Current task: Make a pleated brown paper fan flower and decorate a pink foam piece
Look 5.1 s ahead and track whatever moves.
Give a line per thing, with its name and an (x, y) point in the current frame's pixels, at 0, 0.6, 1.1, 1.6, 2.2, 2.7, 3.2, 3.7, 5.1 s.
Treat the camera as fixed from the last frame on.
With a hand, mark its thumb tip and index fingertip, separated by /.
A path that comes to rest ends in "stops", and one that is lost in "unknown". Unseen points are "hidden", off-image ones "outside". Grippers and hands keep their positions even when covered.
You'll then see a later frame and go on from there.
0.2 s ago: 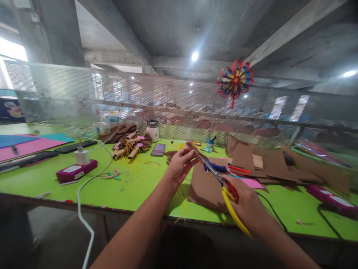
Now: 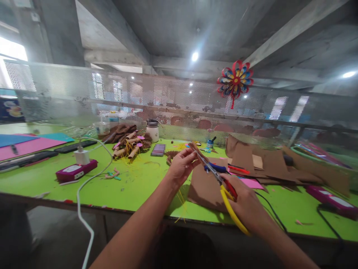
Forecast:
scissors with yellow and red handles: (223, 184) (220, 185) (218, 183) (217, 182) (219, 183) (236, 170) (254, 175) (259, 177) (259, 177)
pleated brown paper piece: (193, 149) (195, 150) (195, 152) (199, 155) (201, 158) (201, 161) (202, 163) (206, 163) (206, 160)
left hand: (197, 154)/(196, 153) (197, 154)/(196, 153) (198, 156)/(196, 155) (201, 159)/(197, 158) (202, 160)/(198, 159) (202, 161)/(199, 160) (204, 161)/(200, 162) (209, 166)/(205, 166) (209, 161)/(208, 166)
right hand: (227, 196)/(219, 178) (225, 197)/(218, 178) (222, 195)/(214, 177) (222, 194)/(215, 176) (223, 195)/(216, 176) (241, 176)/(237, 166) (254, 176)/(251, 171) (206, 160)/(206, 163) (210, 161)/(208, 156)

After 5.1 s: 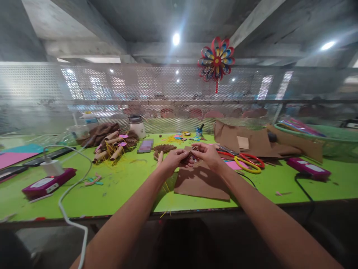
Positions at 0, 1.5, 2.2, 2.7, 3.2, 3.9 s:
pleated brown paper piece: (189, 152) (197, 150) (192, 153) stops
left hand: (192, 152)/(191, 158) (195, 159)/(192, 151) (194, 156)/(192, 163) (186, 151)/(186, 157) (184, 149)/(184, 156) (189, 156)/(190, 160)
right hand: (192, 152)/(191, 147) (201, 145)/(204, 141) (194, 152)/(194, 146) (192, 153)/(192, 145) (191, 155)/(190, 148) (194, 153)/(194, 146)

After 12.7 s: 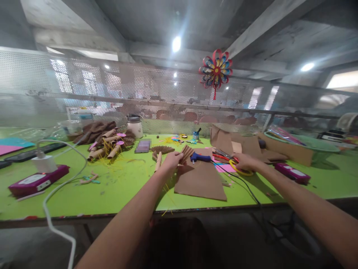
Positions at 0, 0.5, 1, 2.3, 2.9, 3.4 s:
scissors with yellow and red handles: (234, 162) (240, 162) (212, 157) (200, 147) (193, 151) (194, 153)
pleated brown paper piece: (186, 154) (186, 152) (182, 142) (186, 144) (191, 150) (191, 153)
left hand: (185, 154)/(186, 157) (184, 153)/(184, 153) (181, 145)/(182, 146) (186, 147)/(187, 149) (189, 151)/(190, 154) (188, 152)/(189, 155)
right hand: (239, 166)/(232, 159) (240, 163)/(238, 159) (204, 156)/(204, 153) (193, 150)/(198, 143) (192, 150)/(198, 142) (193, 154)/(199, 144)

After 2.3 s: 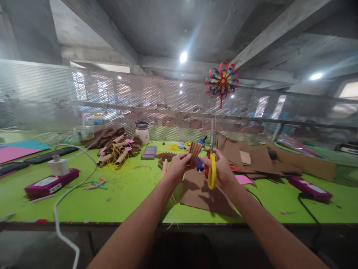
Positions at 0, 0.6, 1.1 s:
pleated brown paper piece: (194, 152) (199, 158) (198, 162)

